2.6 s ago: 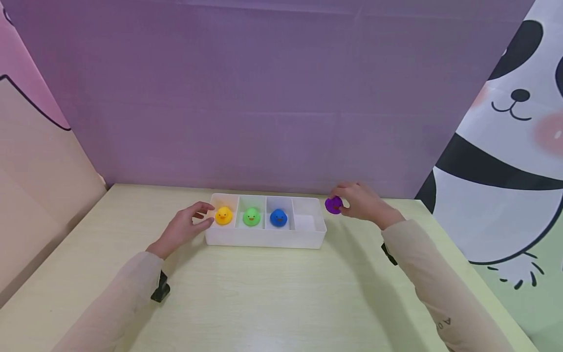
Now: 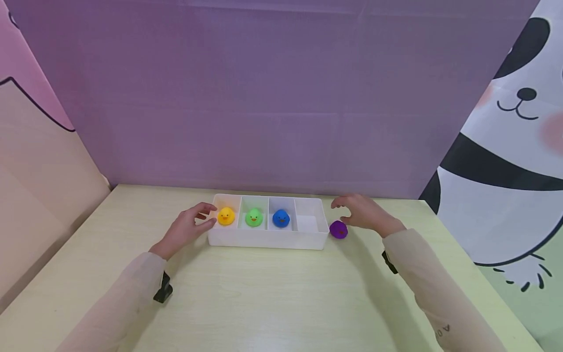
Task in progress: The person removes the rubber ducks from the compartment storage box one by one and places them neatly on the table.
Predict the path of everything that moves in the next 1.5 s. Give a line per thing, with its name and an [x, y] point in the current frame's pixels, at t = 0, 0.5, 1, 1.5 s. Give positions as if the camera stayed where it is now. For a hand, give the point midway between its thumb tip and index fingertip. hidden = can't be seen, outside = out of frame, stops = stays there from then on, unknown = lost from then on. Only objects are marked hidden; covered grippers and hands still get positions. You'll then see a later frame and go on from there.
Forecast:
right hand: [346, 213] [329, 208] [309, 208] [295, 212]

